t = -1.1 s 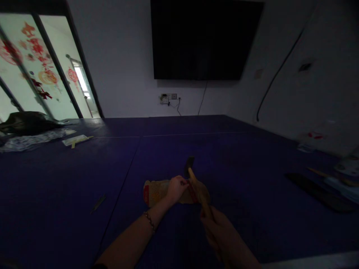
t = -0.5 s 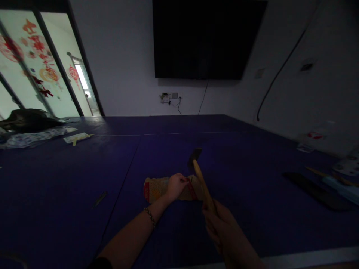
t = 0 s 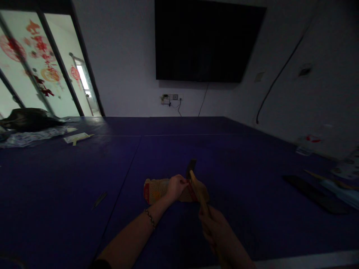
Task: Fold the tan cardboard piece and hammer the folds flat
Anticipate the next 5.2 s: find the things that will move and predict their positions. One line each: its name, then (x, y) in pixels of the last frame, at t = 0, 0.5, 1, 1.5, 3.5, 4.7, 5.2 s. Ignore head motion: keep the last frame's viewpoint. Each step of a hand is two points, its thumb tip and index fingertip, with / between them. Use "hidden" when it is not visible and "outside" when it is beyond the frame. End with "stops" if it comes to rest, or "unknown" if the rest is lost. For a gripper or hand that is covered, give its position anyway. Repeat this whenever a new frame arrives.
wooden-handled hammer: (201, 197) (203, 195) (205, 192) (208, 186) (214, 178) (213, 178) (209, 182)
left hand: (187, 184)/(187, 185) (187, 184)/(188, 185) (187, 184)/(188, 185) (187, 184)/(188, 186) (97, 207)/(98, 210) (142, 182)/(143, 183) (183, 181)/(184, 182)
right hand: (199, 214)/(200, 216) (199, 214)/(201, 216) (202, 215)/(203, 218) (203, 204)/(205, 206) (210, 179)/(214, 184) (208, 179)/(212, 185) (203, 181)/(208, 187)

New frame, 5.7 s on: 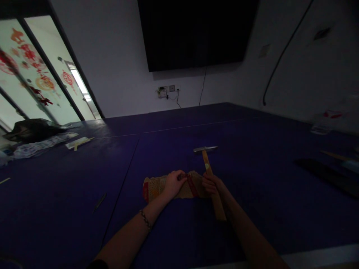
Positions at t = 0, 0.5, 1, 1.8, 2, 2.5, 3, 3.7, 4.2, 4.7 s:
wooden-handled hammer: (210, 176) (212, 176) (211, 175) (201, 193) (198, 199) (197, 194) (197, 198) (217, 167) stops
left hand: (186, 179)/(186, 178) (185, 180)/(184, 181) (185, 180)/(185, 182) (187, 180)/(186, 181) (185, 180)/(185, 181) (185, 179)/(186, 181) (185, 180)/(186, 181) (188, 181)/(186, 180) (183, 184)/(181, 177) (113, 200)/(114, 202)
right hand: (204, 176)/(210, 181) (204, 176)/(210, 180) (204, 178)/(208, 181) (197, 211)/(200, 215) (196, 216)/(197, 219) (195, 216)/(196, 219) (195, 217)/(197, 221) (212, 165)/(215, 172) (210, 167)/(214, 172) (213, 167)/(219, 173)

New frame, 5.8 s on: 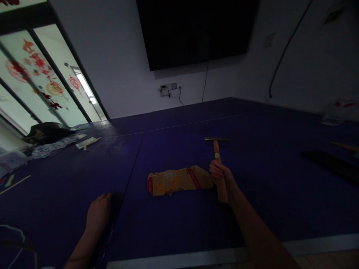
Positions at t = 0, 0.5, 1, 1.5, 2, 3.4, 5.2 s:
wooden-handled hammer: (219, 164) (218, 163) (213, 159) (213, 162) (213, 159) (210, 164) (197, 181)
left hand: (108, 202)/(113, 201) (112, 202)/(119, 199) (130, 184)/(133, 184) (179, 175)/(179, 174) (185, 178)/(187, 178) stops
right hand: (212, 163)/(220, 169) (211, 162)/(218, 170) (211, 167)/(217, 170) (208, 161)/(213, 168) (209, 164)/(213, 171) (205, 163)/(212, 172) (195, 197)/(196, 199)

